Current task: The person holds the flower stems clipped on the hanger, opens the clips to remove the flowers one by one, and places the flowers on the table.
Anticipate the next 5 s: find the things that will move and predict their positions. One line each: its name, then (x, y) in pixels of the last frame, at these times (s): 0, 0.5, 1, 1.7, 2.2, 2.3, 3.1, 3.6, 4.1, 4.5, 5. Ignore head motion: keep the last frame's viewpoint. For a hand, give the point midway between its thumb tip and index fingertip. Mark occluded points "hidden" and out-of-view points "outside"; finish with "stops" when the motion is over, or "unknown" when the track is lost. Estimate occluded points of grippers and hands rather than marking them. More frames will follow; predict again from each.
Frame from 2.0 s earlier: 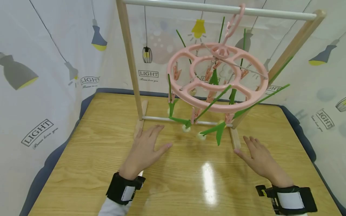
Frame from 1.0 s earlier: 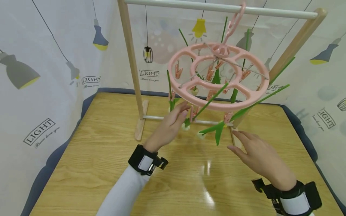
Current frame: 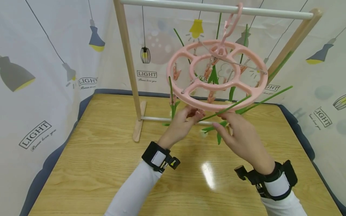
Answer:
pink round clip hanger: (216, 71) (213, 69) (197, 69) (196, 71) (196, 69) (196, 69) (201, 67) stops
white artificial tulip: (211, 116) (211, 117) (217, 116) (217, 119) (214, 118) (214, 118) (221, 116) (239, 118) (259, 117) (272, 115) (272, 116)
left hand: (203, 111) (202, 116) (209, 122) (209, 119) (207, 117) (207, 116) (205, 117) (204, 118) (202, 119) stops
right hand: (213, 119) (215, 114) (219, 112) (219, 113) (217, 112) (218, 112) (225, 112) (243, 107) (263, 103) (275, 99) (272, 99)

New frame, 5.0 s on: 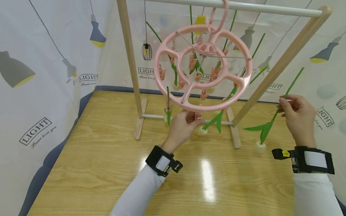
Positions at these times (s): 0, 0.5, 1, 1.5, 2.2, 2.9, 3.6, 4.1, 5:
white artificial tulip: (275, 116) (276, 118) (275, 128) (270, 133) (263, 140) (258, 141) (258, 144) (260, 145) (260, 148)
left hand: (202, 117) (202, 117) (203, 116) (203, 117) (204, 116) (203, 117) (206, 119) (201, 120) (158, 106)
right hand: (275, 99) (276, 98) (269, 107) (263, 110) (257, 120) (252, 126) (251, 128) (251, 127) (243, 123)

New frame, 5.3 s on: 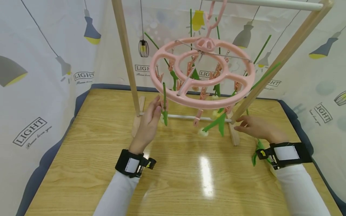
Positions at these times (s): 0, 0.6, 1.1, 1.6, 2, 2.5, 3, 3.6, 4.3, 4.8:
white artificial tulip: (165, 106) (169, 110) (180, 116) (190, 121) (196, 121) (200, 121) (206, 122) (204, 120) stops
left hand: (161, 101) (167, 107) (176, 108) (186, 114) (191, 116) (196, 117) stops
right hand: (232, 124) (223, 129) (219, 132) (213, 136) (207, 126) (214, 114) (219, 112) (215, 110) (216, 111) (214, 112)

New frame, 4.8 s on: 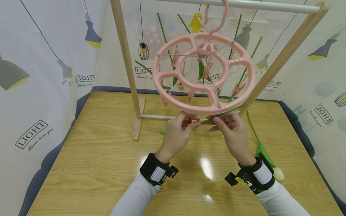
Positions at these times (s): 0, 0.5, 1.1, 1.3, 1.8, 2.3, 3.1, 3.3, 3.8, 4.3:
white artificial tulip: (205, 121) (205, 121) (206, 122) (205, 123) (205, 124) (207, 125) (223, 128) (232, 126) (255, 120) (265, 120)
right hand: (213, 114) (215, 113) (216, 113) (216, 113) (216, 114) (220, 116) (235, 112) (244, 110) (265, 101) (276, 99)

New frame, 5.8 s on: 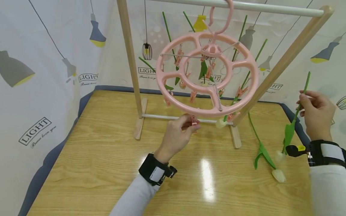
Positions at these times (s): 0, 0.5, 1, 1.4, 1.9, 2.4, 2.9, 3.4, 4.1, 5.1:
white artificial tulip: (294, 122) (290, 129) (283, 134) (279, 134) (273, 137) (263, 140) (259, 143) (258, 142) (260, 139) (260, 139)
left hand: (199, 123) (199, 123) (199, 123) (199, 122) (199, 122) (198, 121) (198, 123) (198, 120) (196, 119) (145, 102)
right hand: (293, 93) (286, 103) (277, 110) (277, 113) (267, 119) (260, 124) (257, 127) (255, 129) (257, 126) (269, 108)

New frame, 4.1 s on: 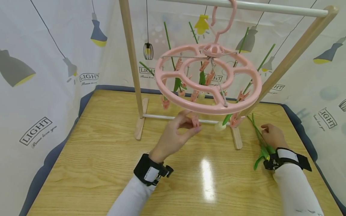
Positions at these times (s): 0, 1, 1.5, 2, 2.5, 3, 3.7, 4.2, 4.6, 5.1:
left hand: (198, 120) (147, 103) (156, 98) (160, 95) (158, 93) (159, 97) (154, 92) (160, 82) (165, 85) (165, 96)
right hand: (259, 127) (271, 109) (275, 92) (255, 89) (220, 104) (212, 110) (248, 94) (249, 91) (249, 89) (254, 84)

